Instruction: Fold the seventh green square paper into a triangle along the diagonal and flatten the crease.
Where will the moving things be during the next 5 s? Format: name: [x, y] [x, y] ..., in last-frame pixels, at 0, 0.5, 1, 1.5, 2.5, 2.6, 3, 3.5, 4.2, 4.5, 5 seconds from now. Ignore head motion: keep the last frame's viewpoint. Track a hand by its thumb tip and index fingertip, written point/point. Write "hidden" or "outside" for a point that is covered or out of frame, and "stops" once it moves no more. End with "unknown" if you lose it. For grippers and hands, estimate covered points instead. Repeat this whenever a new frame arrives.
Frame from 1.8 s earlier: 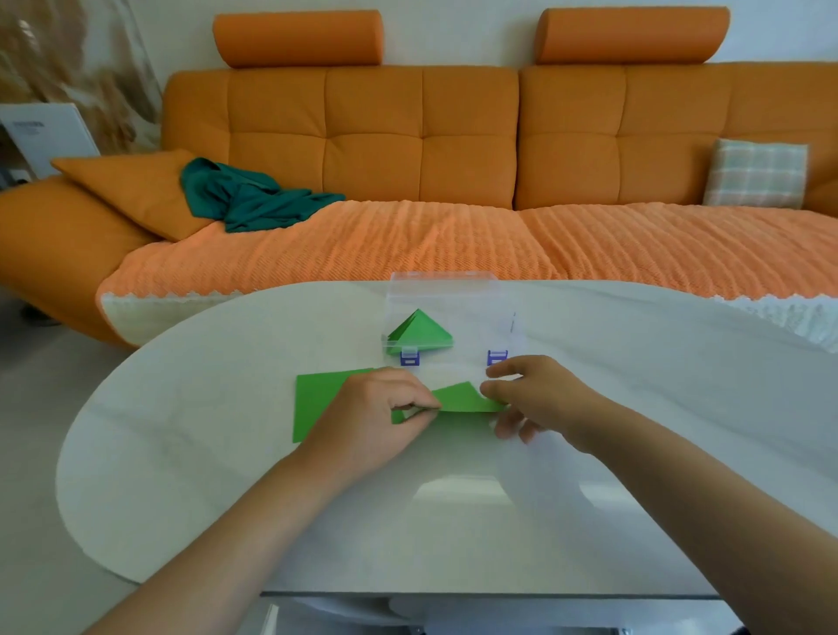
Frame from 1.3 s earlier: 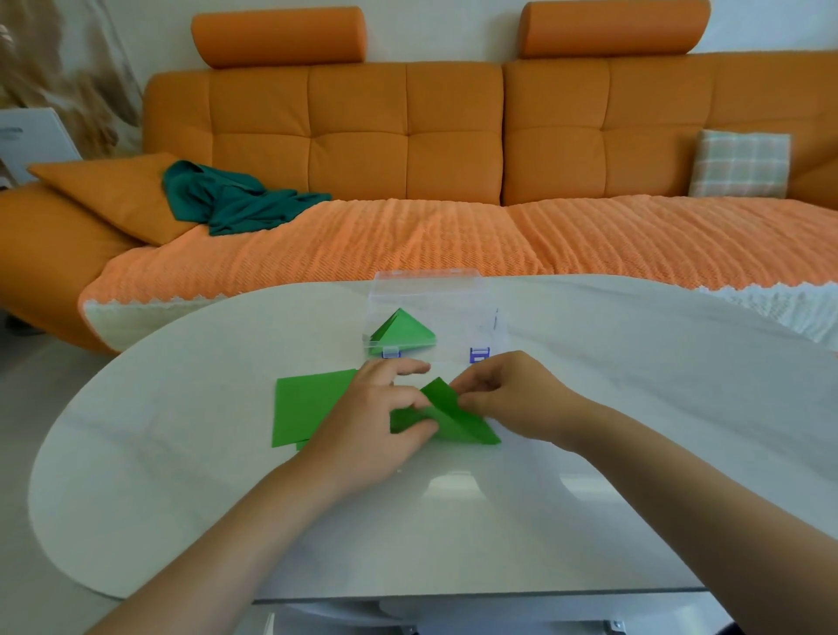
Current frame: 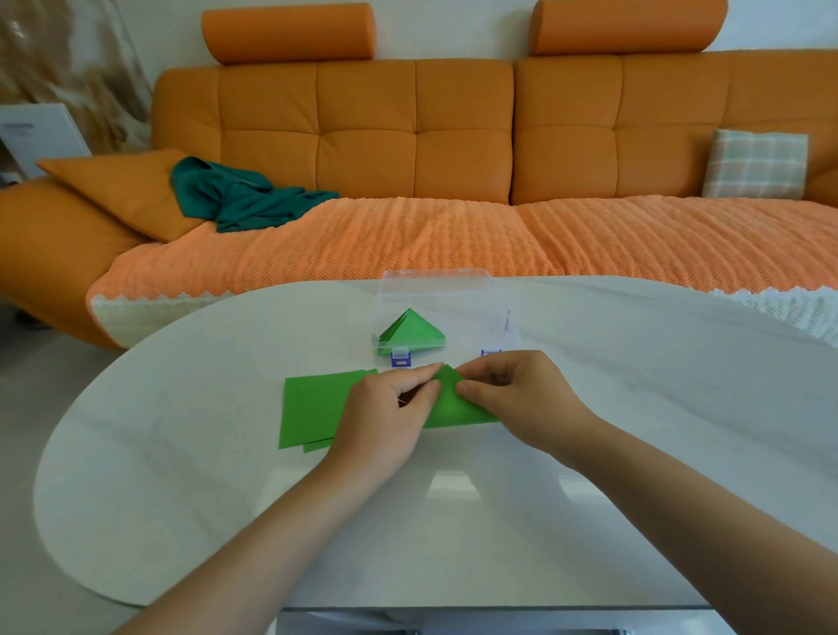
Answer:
green square paper: [448, 402] [446, 399] [450, 407] [458, 426] [457, 434] [462, 435] [450, 428] [461, 431] [455, 441] [449, 443] [433, 436]
left hand: [436, 382]/[441, 359] [439, 381]/[442, 354] [443, 382]/[451, 359] [439, 414]/[451, 402] [462, 444]/[467, 423] [464, 459]/[462, 432] [473, 512]/[464, 445] [474, 520]/[466, 444] [451, 522]/[440, 439] [405, 512]/[398, 437] [456, 497]/[451, 438]
right hand: [461, 383]/[450, 379] [461, 374]/[436, 364] [460, 376]/[450, 379] [461, 400]/[456, 410] [482, 413]/[441, 405] [481, 413]/[443, 407] [472, 420]/[462, 429] [462, 440]/[460, 401] [491, 478]/[481, 481] [488, 473]/[474, 473] [464, 481]/[450, 469]

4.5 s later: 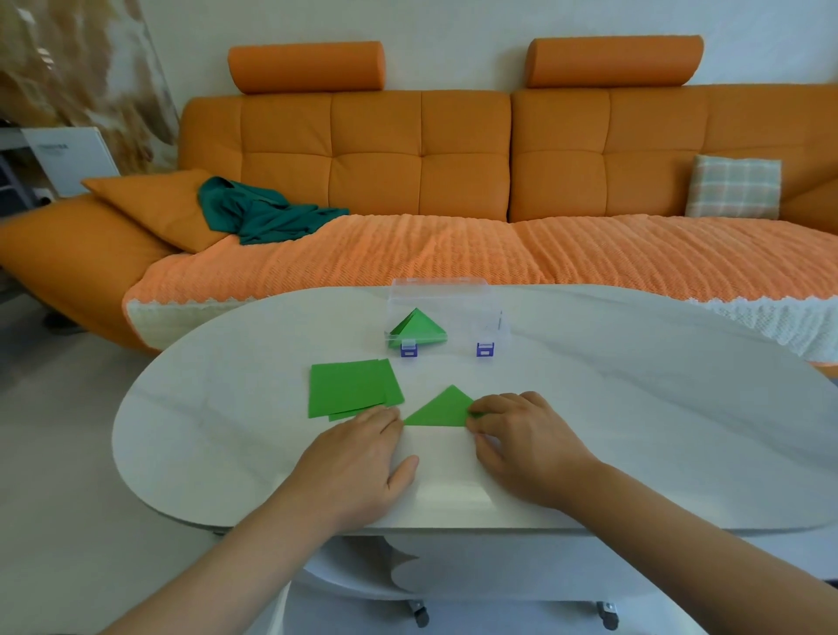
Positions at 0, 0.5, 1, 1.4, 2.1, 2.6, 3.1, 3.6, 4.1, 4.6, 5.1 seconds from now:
green square paper: [449, 410] [436, 405] [448, 410] [450, 410] [446, 393] [449, 398] [442, 387] [449, 386] [445, 379] [442, 382] [449, 367]
left hand: [415, 454]/[408, 407] [455, 449]/[451, 408] [469, 461]/[462, 421] [453, 431]/[460, 414] [439, 401]/[441, 403] [446, 395]/[449, 398] [425, 388]/[430, 392] [439, 381]/[446, 383] [406, 380]/[410, 383] [429, 372]/[430, 364] [364, 360]/[372, 360]
right hand: [480, 432]/[469, 438] [461, 439]/[450, 435] [506, 428]/[496, 431] [498, 423]/[488, 404] [468, 391]/[469, 399] [459, 393]/[460, 399] [488, 380]/[489, 385] [458, 379]/[458, 384] [478, 365]/[475, 371] [466, 369]/[464, 374] [481, 354]/[477, 357]

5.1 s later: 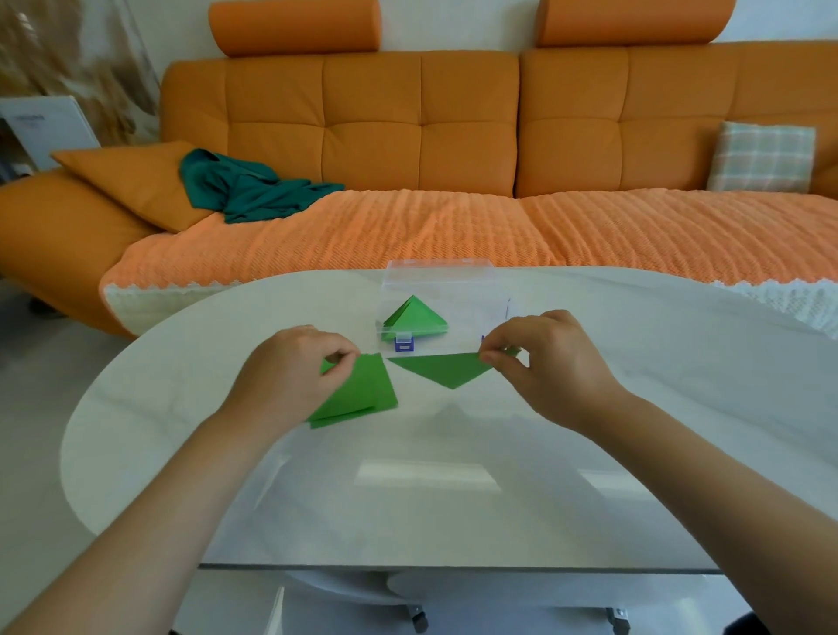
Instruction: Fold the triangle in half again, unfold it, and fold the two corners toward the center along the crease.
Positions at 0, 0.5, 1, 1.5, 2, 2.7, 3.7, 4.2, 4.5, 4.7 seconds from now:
green square paper: [449, 368] [445, 426] [434, 388] [430, 369] [442, 380] [458, 395] [466, 423] [469, 412] stops
left hand: [350, 359]/[359, 360] [444, 401]/[444, 403] [417, 376]/[422, 381] [434, 384]/[440, 368] [429, 369]/[433, 360] [432, 380]/[442, 370] [427, 423]/[460, 428] [450, 445]/[484, 432] [456, 462]/[482, 433] [458, 462]/[482, 434]
right hand: [486, 352]/[483, 356] [466, 376]/[455, 371] [483, 375]/[444, 340] [445, 382]/[445, 380] [455, 377]/[460, 371] [467, 380]/[466, 390] [456, 408]/[456, 408] [467, 415]/[456, 399] [471, 422]/[457, 396] [476, 418]/[464, 397]

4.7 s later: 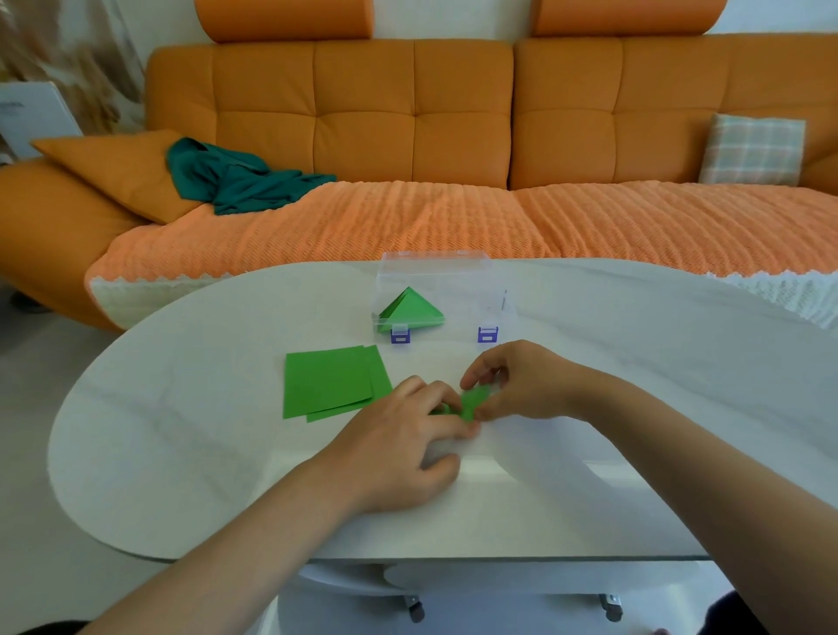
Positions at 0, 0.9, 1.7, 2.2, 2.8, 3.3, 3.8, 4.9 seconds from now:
green square paper: [469, 403] [461, 412] [462, 407] [453, 402] [446, 404] [425, 389] [426, 382] [424, 371]
left hand: [456, 454]/[480, 426] [457, 433]/[464, 415] [456, 409]/[458, 406] [442, 378]/[450, 384] [441, 372]/[443, 386] [414, 362]/[419, 378] [415, 358]/[427, 365] [414, 348]/[425, 354]
right hand: [473, 410]/[462, 389] [483, 404]/[463, 394] [457, 413]/[455, 402] [466, 378]/[463, 386] [459, 377]/[456, 385] [476, 375]/[472, 383] [461, 364]/[462, 375] [465, 359]/[465, 371]

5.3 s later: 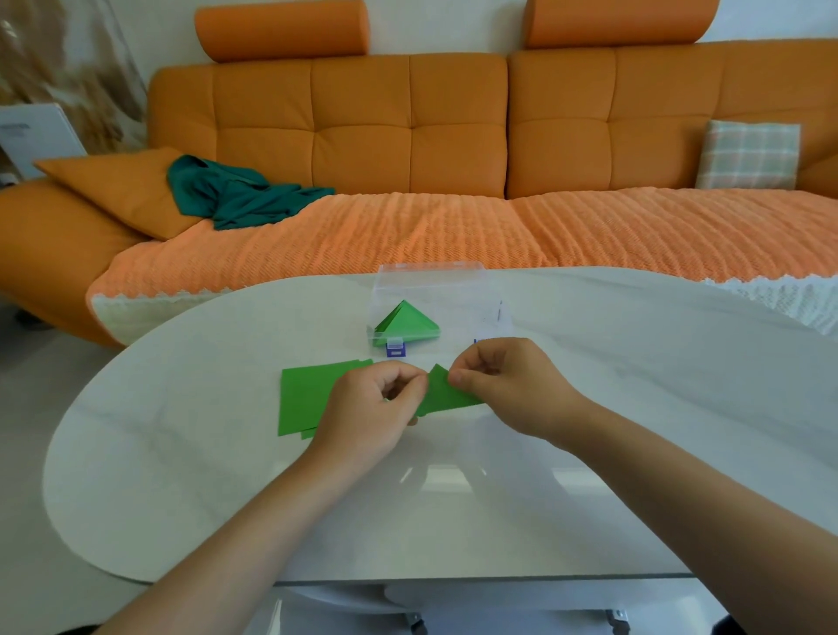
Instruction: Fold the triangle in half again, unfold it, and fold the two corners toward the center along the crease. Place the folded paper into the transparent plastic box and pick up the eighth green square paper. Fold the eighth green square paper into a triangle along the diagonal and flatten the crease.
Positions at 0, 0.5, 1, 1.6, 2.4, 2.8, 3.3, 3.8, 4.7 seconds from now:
green square paper: [441, 393] [455, 372] [420, 350] [412, 323] stops
green square paper: [310, 397] [310, 397] [310, 397] [310, 397] [310, 397] [310, 397] [282, 405] [280, 401] [437, 406]
left hand: [421, 377]/[431, 390] [405, 384]/[413, 394] [398, 353]/[403, 360] [368, 339]/[361, 310] [369, 334]/[366, 312] [346, 345]/[343, 316] [318, 424]/[318, 374] [314, 398]/[333, 382] [439, 430]/[440, 427]
right hand: [451, 372]/[452, 384] [462, 341]/[460, 353] [427, 347]/[428, 348] [419, 326]/[418, 316] [398, 326]/[419, 321] [399, 315]/[409, 310] [335, 427]/[325, 384] [339, 396]/[340, 394] [452, 381]/[446, 372]

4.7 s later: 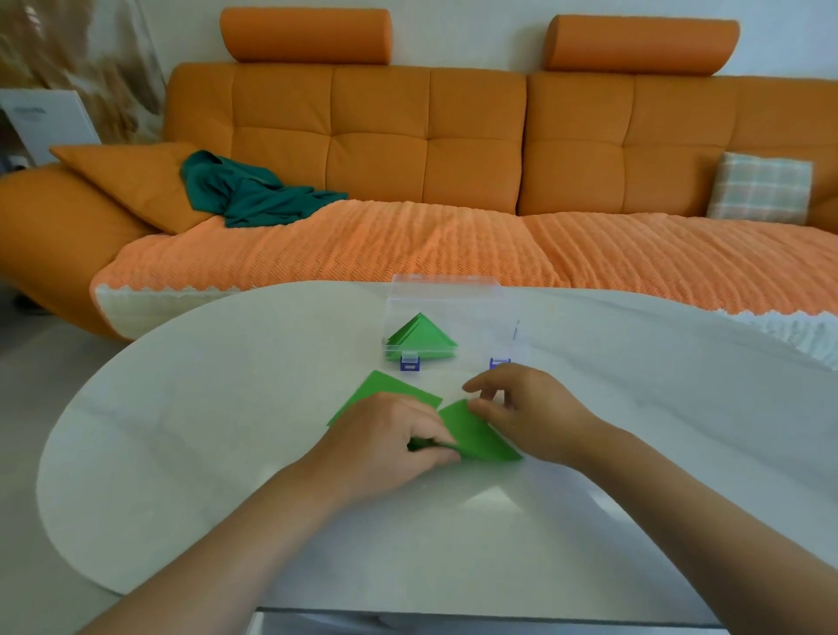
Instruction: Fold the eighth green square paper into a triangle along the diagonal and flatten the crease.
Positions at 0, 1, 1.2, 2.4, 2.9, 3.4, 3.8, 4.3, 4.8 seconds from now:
green square paper: [465, 431] [477, 422] [492, 414] [481, 403] [480, 401] [484, 399] [489, 403] [492, 435] [485, 439]
left hand: [457, 453]/[458, 449] [468, 422]/[463, 425] [474, 408]/[470, 410] [459, 386]/[459, 359] [458, 380]/[457, 361] [459, 377]/[461, 359] [464, 380]/[471, 363] [450, 412]/[462, 403] [465, 441]/[485, 433]
right hand: [469, 400]/[463, 391] [476, 398]/[470, 365] [476, 376]/[471, 368] [474, 392]/[466, 378] [475, 385]/[464, 374] [477, 376]/[453, 367] [477, 375]/[458, 370] [481, 406]/[477, 415] [479, 411]/[478, 428]

